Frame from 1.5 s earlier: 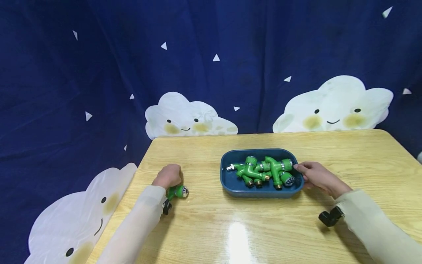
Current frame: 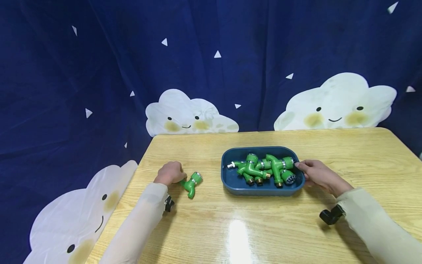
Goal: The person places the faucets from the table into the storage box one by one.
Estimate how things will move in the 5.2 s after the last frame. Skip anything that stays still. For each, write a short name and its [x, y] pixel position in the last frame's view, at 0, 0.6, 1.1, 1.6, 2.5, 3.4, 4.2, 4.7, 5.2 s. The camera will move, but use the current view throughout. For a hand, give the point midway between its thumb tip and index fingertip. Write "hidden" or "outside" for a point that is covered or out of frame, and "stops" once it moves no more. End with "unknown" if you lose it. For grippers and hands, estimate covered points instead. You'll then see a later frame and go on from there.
green plastic faucet: [190, 185] [193, 184] [190, 179] [191, 179] [192, 180] [193, 179] [193, 178] [196, 170] [201, 172]
left hand: [184, 178] [203, 174] [197, 168] [192, 169] [198, 183] [198, 182] [198, 181] [201, 171] [208, 172]

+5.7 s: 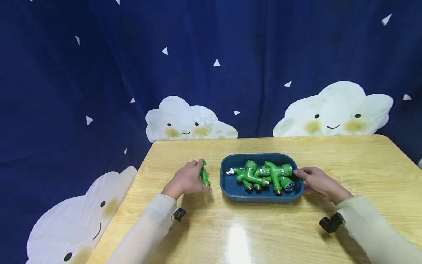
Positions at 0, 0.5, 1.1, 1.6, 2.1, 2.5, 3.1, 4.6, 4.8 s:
green plastic faucet: [204, 174] [207, 172] [205, 169] [208, 166] [217, 167] [226, 167] [237, 168] hidden hidden
left hand: [210, 175] [213, 173] [212, 173] [214, 168] [224, 167] [232, 167] [243, 167] [248, 176] [248, 178]

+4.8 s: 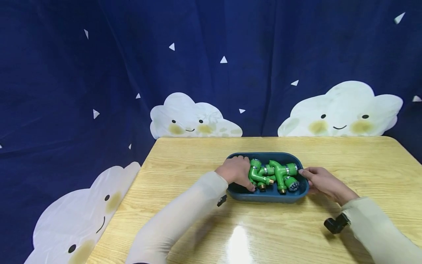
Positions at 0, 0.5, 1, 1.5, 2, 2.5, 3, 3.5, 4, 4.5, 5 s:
blue storage box: [266, 177] [266, 177] [266, 177] [266, 177] [266, 177] [266, 177] [266, 177] [266, 177] [266, 177] [266, 174] [265, 167]
left hand: [252, 177] [252, 179] [251, 177] [249, 172] [249, 171] [241, 159] [227, 160] [220, 174] [220, 175] [218, 175] [221, 176]

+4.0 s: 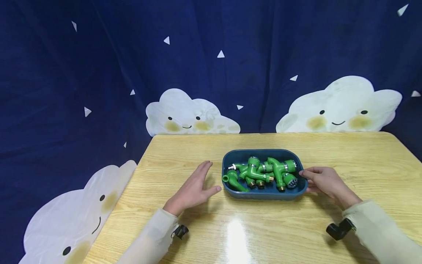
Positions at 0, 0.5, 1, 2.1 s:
blue storage box: [265, 175] [264, 172] [264, 165] [264, 151]
left hand: [218, 174] [215, 173] [219, 174] [221, 183]
right hand: [302, 172] [301, 169] [300, 163] [298, 149]

